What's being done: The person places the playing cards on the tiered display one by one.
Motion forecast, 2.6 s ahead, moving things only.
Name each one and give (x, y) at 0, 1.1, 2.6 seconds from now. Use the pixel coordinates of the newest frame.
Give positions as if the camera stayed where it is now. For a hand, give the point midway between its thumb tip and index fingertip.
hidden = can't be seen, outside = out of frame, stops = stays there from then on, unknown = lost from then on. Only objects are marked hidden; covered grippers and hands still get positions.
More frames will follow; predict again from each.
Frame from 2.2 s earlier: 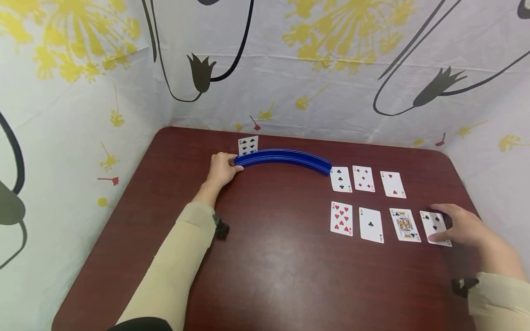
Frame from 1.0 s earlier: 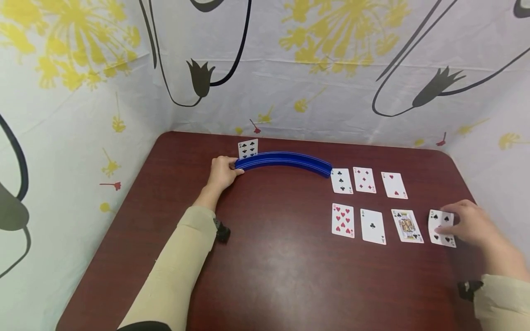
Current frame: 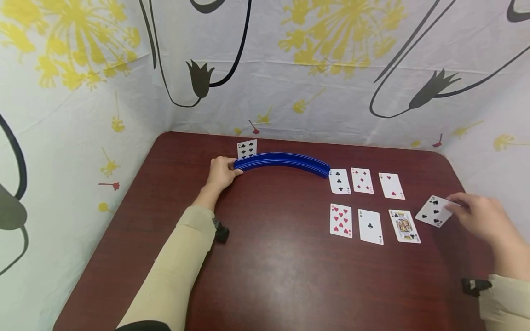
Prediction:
five of spades playing card: (436, 211) (407, 188) (363, 174)
right hand: (452, 203) (425, 182) (378, 168)

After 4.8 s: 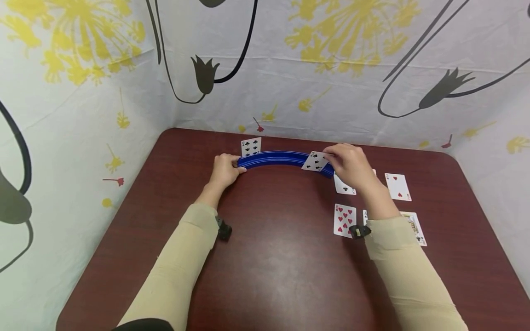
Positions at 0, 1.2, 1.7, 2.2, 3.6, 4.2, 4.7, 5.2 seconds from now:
five of spades playing card: (316, 162) (289, 158) (281, 158) (272, 157) (252, 155) stops
right hand: (329, 154) (300, 151) (290, 150) (281, 150) (260, 151) (261, 152) (273, 154) (283, 155)

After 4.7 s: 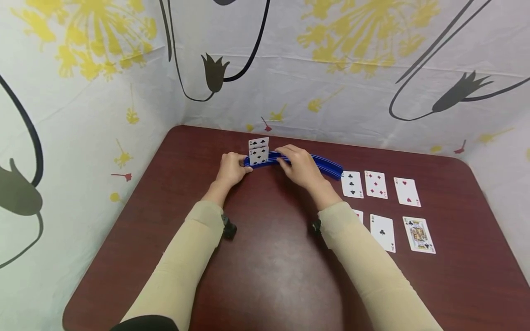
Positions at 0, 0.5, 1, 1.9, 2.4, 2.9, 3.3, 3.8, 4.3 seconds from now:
right hand: (280, 154) (291, 155) (305, 154) (330, 155) (342, 156) (352, 158) (361, 160) (373, 163) (386, 167)

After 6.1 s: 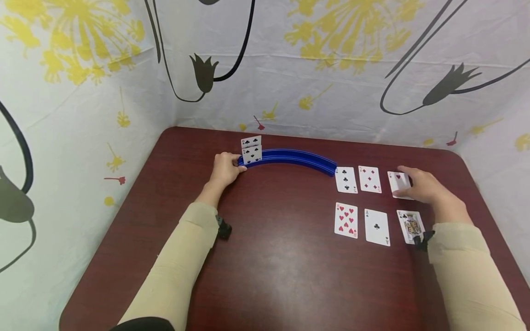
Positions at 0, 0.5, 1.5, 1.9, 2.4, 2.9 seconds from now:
two of hearts playing card: (400, 185) (400, 184) (408, 173) (400, 166) (385, 160) (366, 154)
right hand: (402, 180) (404, 180) (422, 165) (417, 158) (404, 151) (383, 144)

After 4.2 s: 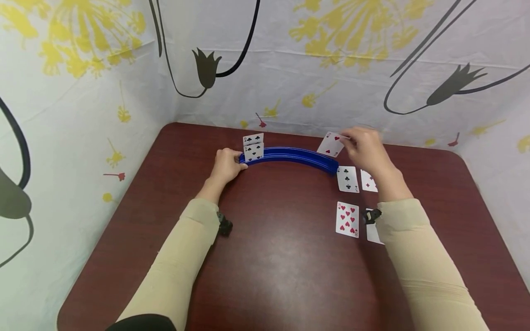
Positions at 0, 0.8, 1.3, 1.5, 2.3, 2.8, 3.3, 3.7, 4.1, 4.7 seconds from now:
two of hearts playing card: (332, 144) (311, 142) (301, 142) (297, 141) (286, 141) (281, 142) stops
right hand: (345, 136) (322, 135) (312, 134) (308, 133) (295, 133) (291, 136) (298, 138) (312, 142) (326, 147) (346, 154)

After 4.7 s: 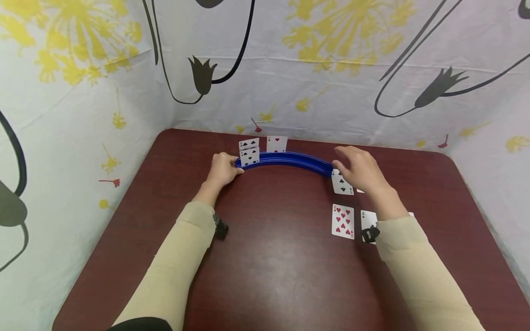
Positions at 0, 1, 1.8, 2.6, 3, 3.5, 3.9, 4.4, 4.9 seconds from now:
right hand: (339, 156) (360, 168) (378, 180) (392, 196) (396, 210) (408, 225) (411, 225) (413, 219) (420, 206)

